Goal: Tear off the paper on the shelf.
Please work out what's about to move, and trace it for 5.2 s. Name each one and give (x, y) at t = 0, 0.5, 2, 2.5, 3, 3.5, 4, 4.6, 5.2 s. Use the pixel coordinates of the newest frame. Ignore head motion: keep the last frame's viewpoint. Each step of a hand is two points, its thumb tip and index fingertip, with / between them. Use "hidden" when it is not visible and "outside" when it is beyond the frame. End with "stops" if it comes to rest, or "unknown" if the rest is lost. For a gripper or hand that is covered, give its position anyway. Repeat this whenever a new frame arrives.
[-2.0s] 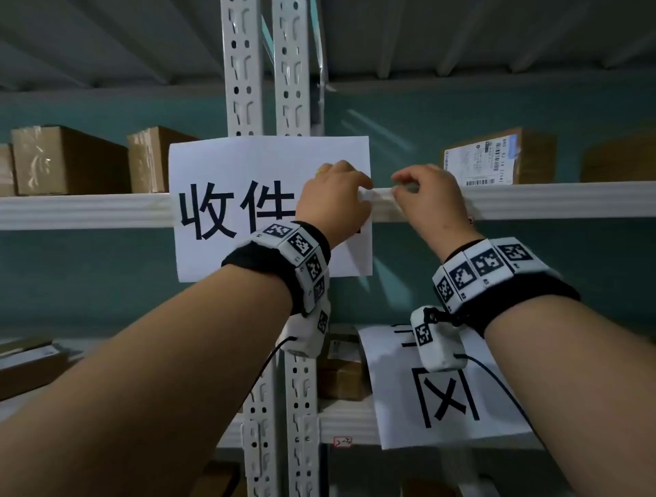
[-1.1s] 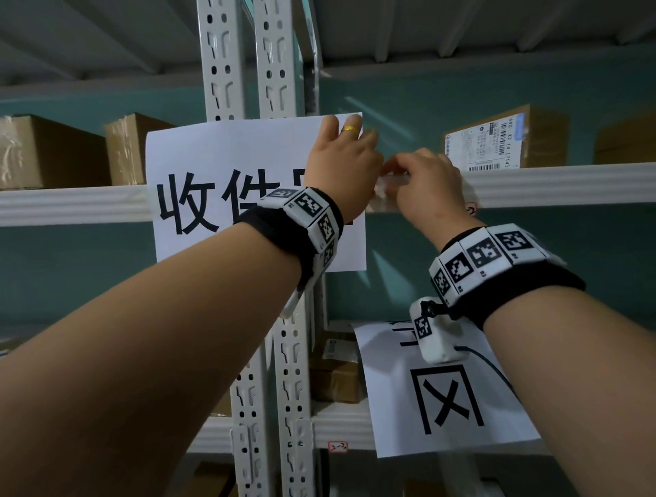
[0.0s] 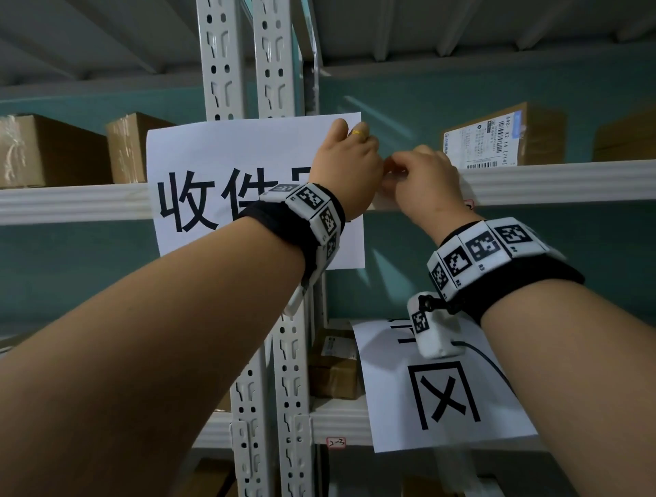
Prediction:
left hand: (367, 163)/(366, 168) (363, 168)/(363, 172) (362, 168)/(367, 174) (370, 171)/(376, 176) (369, 172)/(373, 179) (370, 172)/(370, 180) (371, 174)/(367, 183) (369, 176)/(364, 184) (374, 171)/(369, 178)
right hand: (385, 174)/(379, 169) (384, 173)/(379, 171) (383, 172)/(382, 170) (387, 174)/(379, 169) (383, 173)/(382, 172) (382, 176)/(382, 178) (383, 177)/(379, 181) stops

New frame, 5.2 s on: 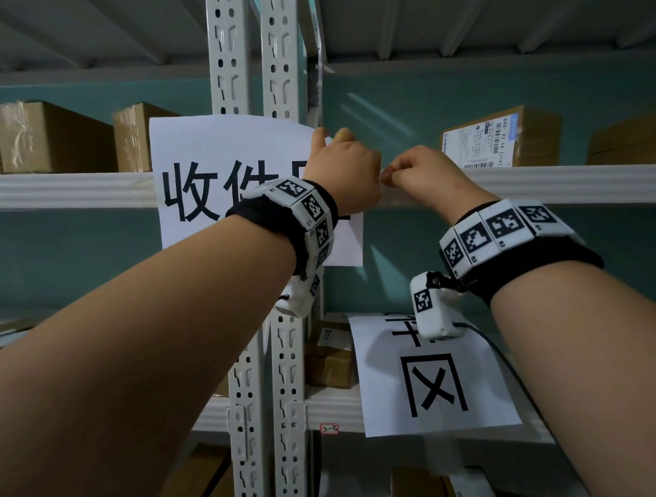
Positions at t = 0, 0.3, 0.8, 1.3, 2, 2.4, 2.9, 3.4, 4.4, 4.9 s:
white paper sign printed 收件区: (258, 189) (257, 186) (259, 185) (259, 186) (256, 189) (247, 200) (217, 244) (178, 256) (180, 274) (189, 282)
left hand: (373, 168)/(368, 174) (369, 173)/(371, 172) (367, 179)/(371, 170) (348, 198)/(371, 155) (293, 208)/(300, 149) (269, 213)/(271, 156) (219, 205)/(222, 147) (168, 186)/(149, 131) (124, 190)/(140, 158) (120, 172)/(146, 168)
right hand: (382, 177)/(377, 180) (382, 175)/(380, 179) (384, 173)/(377, 175) (386, 167)/(381, 168) (389, 170)/(375, 166) (365, 156)/(367, 134) (287, 138)/(284, 120) (208, 148)/(209, 134) (143, 174)/(164, 142) (151, 168)/(147, 153)

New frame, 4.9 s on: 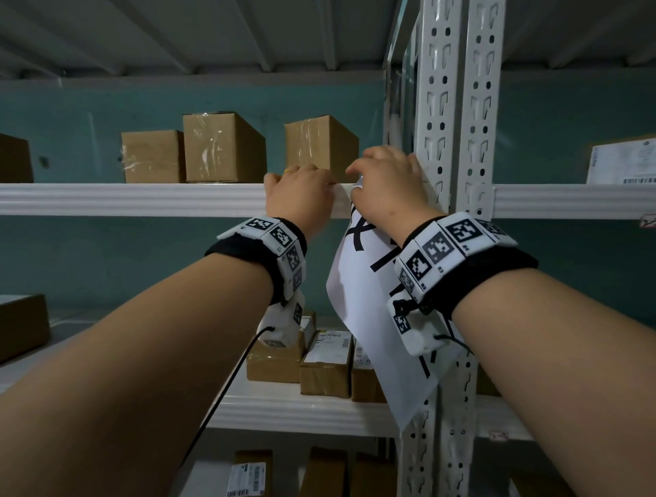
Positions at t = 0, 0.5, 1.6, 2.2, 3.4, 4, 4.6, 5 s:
white paper sign printed 收件区: (387, 292) (385, 297) (363, 320) (349, 321) (397, 325) (391, 331) (369, 362) (378, 366)
left hand: (325, 184)/(336, 180) (337, 184)/(347, 181) (335, 184)/(340, 186) (334, 184)/(339, 185) (335, 197)/(342, 197) (333, 203)/(339, 203) (318, 229)/(309, 192) (338, 291)/(307, 238)
right hand: (361, 180)/(347, 165) (344, 177)/(353, 173) (345, 185)/(349, 181) (344, 188)/(349, 185) (338, 198)/(347, 196) (346, 201)/(342, 205) (343, 246)/(335, 236) (353, 259)/(341, 250)

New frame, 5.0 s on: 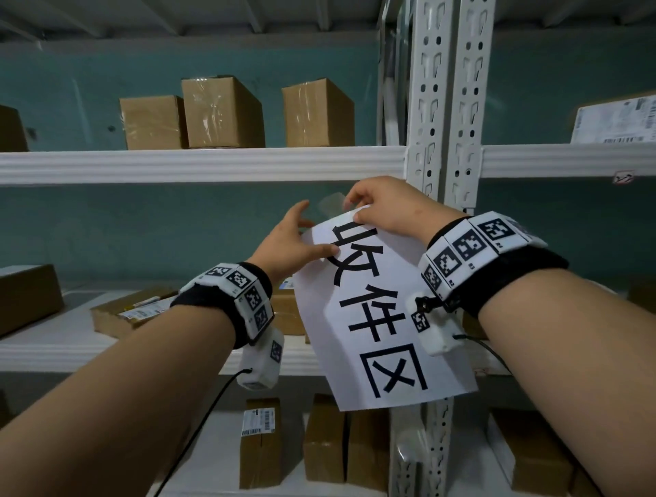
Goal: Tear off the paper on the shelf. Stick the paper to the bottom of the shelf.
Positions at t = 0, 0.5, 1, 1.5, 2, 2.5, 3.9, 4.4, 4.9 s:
white paper sign printed 收件区: (375, 310) (402, 310) (425, 299) (434, 360) (444, 425) (496, 494) (553, 449) (542, 451) (550, 450)
left hand: (339, 247)/(309, 200) (335, 277)/(336, 271) (357, 277)/(364, 268) (379, 346)/(371, 332) (386, 422)/(387, 409) (441, 492)/(439, 486) (512, 435)/(512, 436) (479, 421)/(479, 418) (494, 416)/(490, 419)
right hand: (352, 216)/(341, 209) (398, 210)/(384, 207) (469, 234)/(465, 225) (480, 319)/(469, 316) (492, 384)/(478, 378) (551, 461)/(536, 456) (575, 408)/(568, 408) (576, 414)/(567, 410) (583, 413)/(581, 416)

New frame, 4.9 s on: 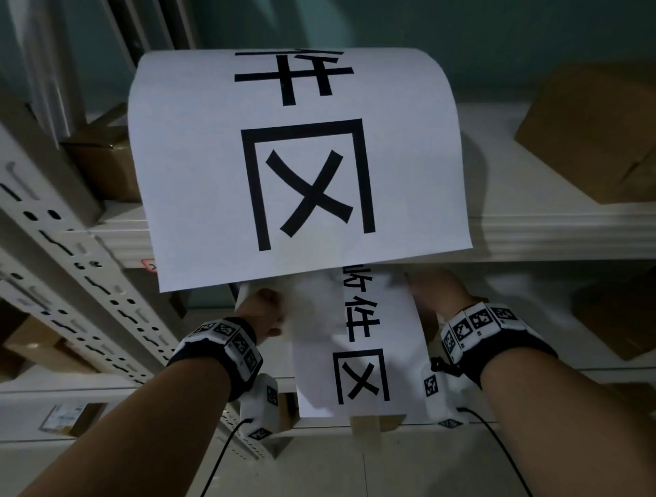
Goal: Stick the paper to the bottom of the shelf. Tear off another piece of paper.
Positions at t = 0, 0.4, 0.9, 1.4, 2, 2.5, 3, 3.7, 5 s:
white paper sign printed 收件区: (359, 328) (356, 333) (319, 372) stops
white paper sign printed 取件区: (299, 149) (299, 149) (299, 149) (299, 149) (275, 131) (246, 94) outside outside outside
left hand: (281, 301)/(286, 300) (267, 302)/(265, 293) (209, 322)/(212, 310) (113, 225)/(164, 266) (140, 213)/(131, 201) (142, 211)/(114, 207) outside unknown
right hand: (411, 288)/(413, 289) (402, 286)/(407, 281) (408, 295)/(407, 297) (398, 271)/(379, 285) (339, 219)/(341, 258) (362, 130)/(356, 97) unknown

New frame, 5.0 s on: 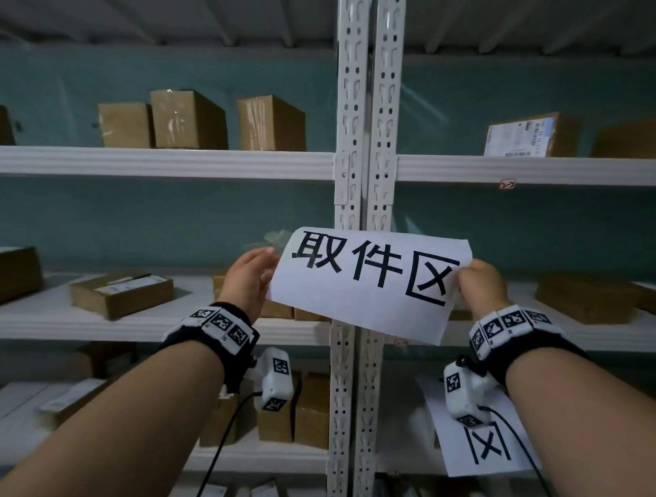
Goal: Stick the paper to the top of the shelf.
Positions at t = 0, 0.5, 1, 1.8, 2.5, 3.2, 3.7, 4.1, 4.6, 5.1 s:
white paper sign printed 取件区: (371, 279) (350, 233) (355, 200) (369, 169) (368, 167) (366, 159) stops
left hand: (274, 249)/(278, 253) (244, 233)/(243, 222) (248, 207)/(253, 202) (263, 177)/(267, 182) (263, 171)/(261, 170) (261, 169)/(260, 168) (261, 165)/(261, 162) (262, 171)/(262, 170) stops
right hand: (465, 280)/(454, 278) (437, 250)/(428, 244) (445, 205)/(438, 199) (457, 172)/(450, 168) (466, 166)/(459, 160) (462, 162)/(471, 156) (464, 162)/(472, 155) (464, 161)/(471, 155) (464, 164)/(474, 156) (469, 166)/(468, 161)

